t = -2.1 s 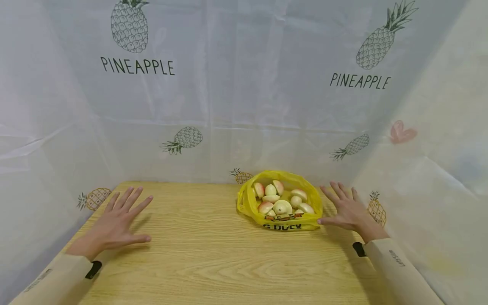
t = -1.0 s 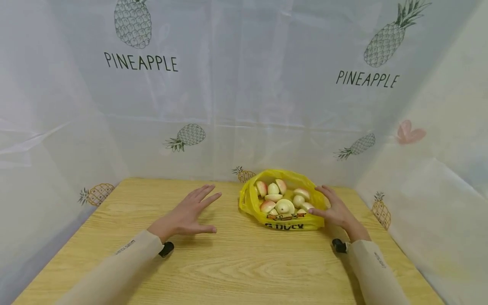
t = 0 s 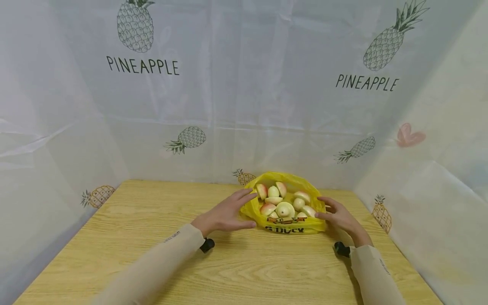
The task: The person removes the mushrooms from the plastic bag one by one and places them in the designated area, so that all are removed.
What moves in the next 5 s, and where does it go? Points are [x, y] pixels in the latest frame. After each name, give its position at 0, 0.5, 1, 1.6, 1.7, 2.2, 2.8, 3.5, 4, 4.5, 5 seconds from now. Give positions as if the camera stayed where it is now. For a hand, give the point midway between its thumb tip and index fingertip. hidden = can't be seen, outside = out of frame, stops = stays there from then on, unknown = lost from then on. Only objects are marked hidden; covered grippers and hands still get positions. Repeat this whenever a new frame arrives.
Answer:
cream mushroom with pink-tinted cap: [269, 210] [269, 210] [269, 210] [271, 210] [271, 210] [271, 209] [272, 209] [266, 207] [244, 206] [226, 204] [226, 203]
left hand: [258, 211] [268, 204] [274, 204] [276, 212] [276, 214] [275, 209] [277, 209] [270, 204] [248, 204] [231, 202] [230, 200]

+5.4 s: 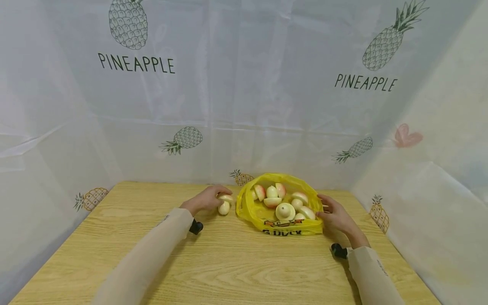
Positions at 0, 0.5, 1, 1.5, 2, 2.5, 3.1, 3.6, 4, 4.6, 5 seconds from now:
left hand: [227, 200] [227, 198] [227, 199] [238, 203] [266, 209] [285, 212] [294, 210] [289, 212] stops

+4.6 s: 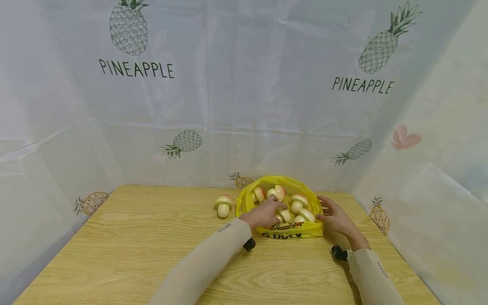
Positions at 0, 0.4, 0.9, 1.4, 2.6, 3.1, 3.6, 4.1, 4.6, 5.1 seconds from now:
cream mushroom with pale cap: [284, 216] [284, 217] [284, 216] [276, 209] [219, 200] [204, 200] [204, 204] stops
left hand: [287, 217] [288, 218] [288, 216] [280, 208] [217, 197] [203, 198] stops

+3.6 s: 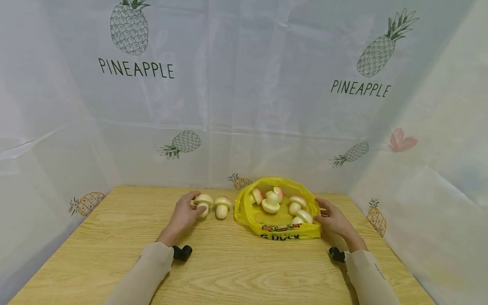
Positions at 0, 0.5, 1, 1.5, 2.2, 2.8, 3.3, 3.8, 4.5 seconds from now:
left hand: [202, 202] [203, 203] [204, 202] [202, 202] [216, 203] [254, 206] [275, 203] [288, 205] [283, 206]

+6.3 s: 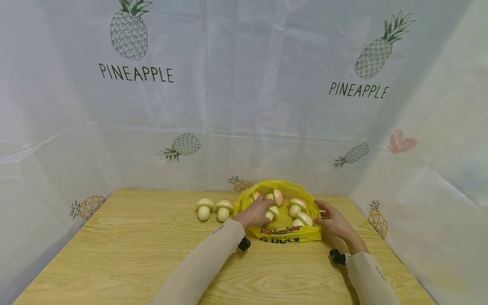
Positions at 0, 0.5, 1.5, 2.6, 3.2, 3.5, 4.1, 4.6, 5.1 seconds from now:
cream mushroom with pink-tinted cap: [271, 213] [271, 213] [250, 212] [187, 203] [183, 207] stops
left hand: [276, 214] [276, 213] [254, 212] [187, 203] [182, 206] [183, 206] [185, 206] [184, 206] [179, 209]

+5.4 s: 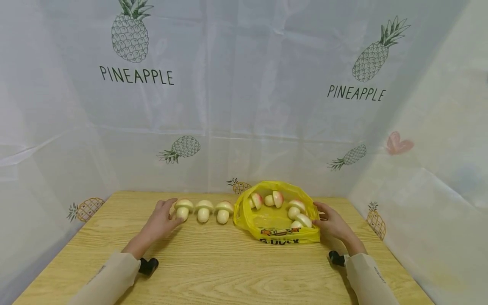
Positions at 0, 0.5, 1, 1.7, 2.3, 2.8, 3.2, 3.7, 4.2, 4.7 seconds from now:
cream mushroom with reddish cap: [255, 201] [255, 201] [255, 201] [255, 201] [255, 201] [257, 198] [258, 198] [266, 208] [268, 211] [269, 212]
left hand: [178, 211] [200, 216] [233, 214] [262, 205] [271, 207] [269, 208] [268, 208] [269, 212] [269, 211] [273, 214]

